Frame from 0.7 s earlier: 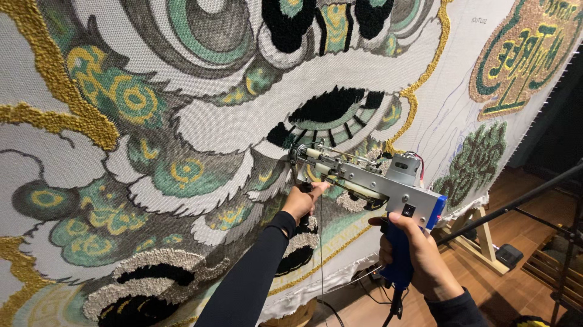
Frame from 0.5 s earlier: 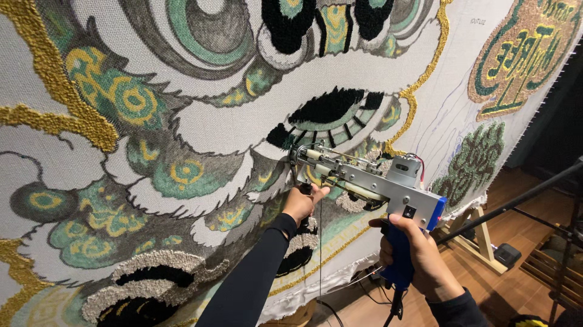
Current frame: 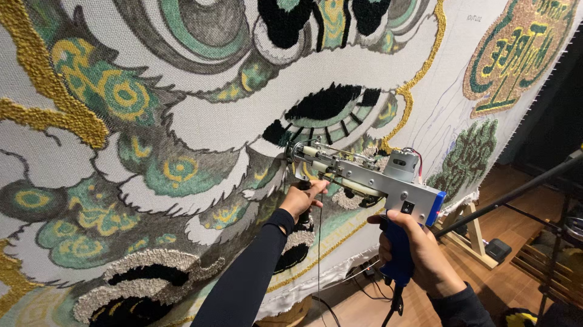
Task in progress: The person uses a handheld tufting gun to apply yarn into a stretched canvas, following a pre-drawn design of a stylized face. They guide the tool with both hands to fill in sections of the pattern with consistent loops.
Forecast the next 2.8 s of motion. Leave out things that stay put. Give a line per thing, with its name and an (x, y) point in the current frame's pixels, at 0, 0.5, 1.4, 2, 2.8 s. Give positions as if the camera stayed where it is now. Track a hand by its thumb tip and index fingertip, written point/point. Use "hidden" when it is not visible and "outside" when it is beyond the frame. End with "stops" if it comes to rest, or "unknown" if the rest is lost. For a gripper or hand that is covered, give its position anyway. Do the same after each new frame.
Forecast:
silver and blue tufting gun: (381, 184) (380, 184) (375, 176) (376, 171) (381, 170)
left hand: (323, 183)/(327, 186) (323, 187)/(324, 189) (314, 176)/(314, 173) (312, 172)/(315, 169) (314, 171)/(317, 167)
right hand: (392, 213)/(371, 222) (392, 212)/(372, 222) (385, 204)/(370, 219) (387, 198)/(371, 216) (394, 197)/(376, 214)

